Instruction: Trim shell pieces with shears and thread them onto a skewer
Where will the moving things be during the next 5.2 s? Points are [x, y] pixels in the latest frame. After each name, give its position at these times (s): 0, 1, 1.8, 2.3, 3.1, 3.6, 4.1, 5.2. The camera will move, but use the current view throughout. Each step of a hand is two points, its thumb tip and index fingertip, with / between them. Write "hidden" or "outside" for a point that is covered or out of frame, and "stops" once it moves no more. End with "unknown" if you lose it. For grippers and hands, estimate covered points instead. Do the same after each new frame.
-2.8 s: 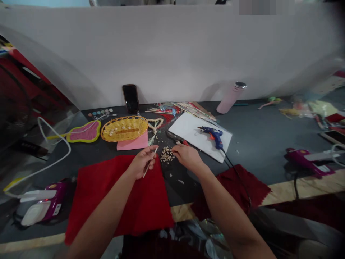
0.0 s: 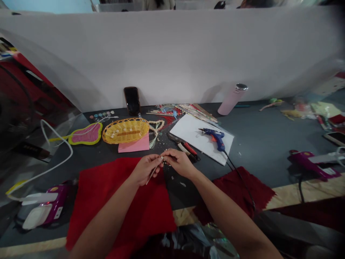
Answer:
thin wooden skewer: [154, 170] [158, 164] [159, 163] stops
right hand: [165, 157]/[160, 157] [165, 158]/[165, 159] stops

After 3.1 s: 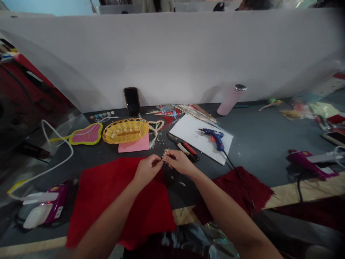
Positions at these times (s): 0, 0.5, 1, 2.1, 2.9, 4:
thin wooden skewer: [161, 161] [160, 161] [160, 161] [160, 161] [160, 161] [152, 160]
left hand: [162, 162]/[162, 162] [161, 161]/[162, 163] [161, 161]/[161, 163] [161, 161]/[161, 163] [161, 160]/[161, 162] [157, 154]/[155, 159]

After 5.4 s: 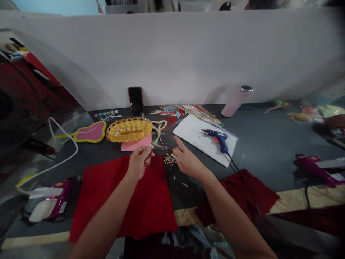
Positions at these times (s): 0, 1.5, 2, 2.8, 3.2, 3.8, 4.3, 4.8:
left hand: [151, 148]/[151, 151] [156, 153]/[155, 157] [157, 155]/[155, 159] [158, 154]/[156, 155] stops

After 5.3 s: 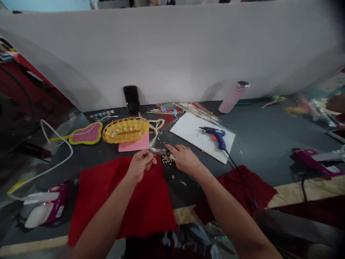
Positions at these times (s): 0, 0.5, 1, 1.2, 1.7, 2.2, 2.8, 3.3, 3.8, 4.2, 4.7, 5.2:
red and black handled shears: [164, 151] [163, 152] [164, 151] [165, 151] [169, 145] [165, 149] [164, 150] [164, 151] stops
left hand: [154, 153]/[153, 157] [154, 155]/[153, 159] [154, 152]/[154, 155] [155, 153]/[155, 153] [129, 143]/[122, 137] [153, 151]/[155, 151] [152, 151]/[152, 156] [153, 153]/[153, 157] [153, 153]/[151, 157] [152, 154]/[151, 158] stops
right hand: [176, 157]/[167, 145] [177, 158]/[166, 145] [177, 157]/[168, 146] [177, 157]/[168, 146] [180, 154]/[172, 140] [178, 155]/[168, 142] [176, 157]/[166, 145] [177, 156]/[167, 144] [177, 157]/[167, 145] [177, 158]/[166, 147] stops

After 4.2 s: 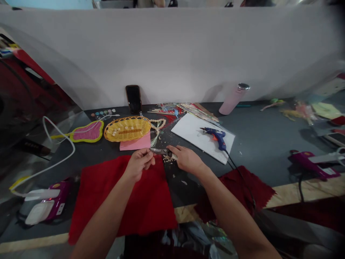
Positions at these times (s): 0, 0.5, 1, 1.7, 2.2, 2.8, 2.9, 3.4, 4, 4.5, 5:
red and black handled shears: [165, 152] [166, 152] [166, 153] [165, 153] [166, 151] [173, 145] [174, 144] [187, 139] [182, 135] [190, 144] [190, 144]
thin wooden skewer: [148, 154] [149, 154] [149, 155] [149, 157] [149, 154] [150, 154] [150, 154] [152, 154] [151, 154] [155, 155] [155, 156]
left hand: [154, 152]/[153, 157] [155, 153]/[155, 157] [154, 154]/[154, 158] [155, 156]/[154, 159] [156, 153]/[157, 157] [156, 152]/[157, 155] [156, 152]/[157, 154] [157, 153]/[158, 155] [156, 153]/[158, 154] [159, 155]/[160, 156] [161, 155]/[160, 158]
right hand: [178, 157]/[168, 147] [177, 158]/[167, 146] [177, 158]/[167, 148] [176, 158]/[166, 146] [178, 158]/[169, 148] [179, 152]/[176, 141] [181, 152]/[178, 141] [185, 145]/[189, 136] [181, 139]/[177, 138] [166, 148]/[163, 149] [164, 154]/[161, 155]

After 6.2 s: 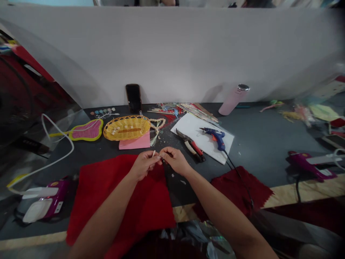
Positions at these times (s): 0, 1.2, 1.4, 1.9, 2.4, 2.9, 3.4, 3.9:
thin wooden skewer: [153, 155] [155, 154] [156, 154] [157, 156] [158, 155] [159, 155] [160, 156] [161, 158]
left hand: [160, 156]/[159, 159] [159, 153]/[161, 155] [160, 153]/[162, 157] [161, 155]/[163, 159] [160, 152]/[159, 158] [162, 154]/[163, 159] [163, 156]/[165, 160] [163, 158]/[165, 163]
right hand: [162, 154]/[160, 156] [165, 152]/[162, 152] [164, 152]/[161, 153] [163, 153]/[160, 153] [161, 149]/[153, 138] [166, 154]/[162, 153] [165, 154]/[162, 156] [165, 155]/[164, 158]

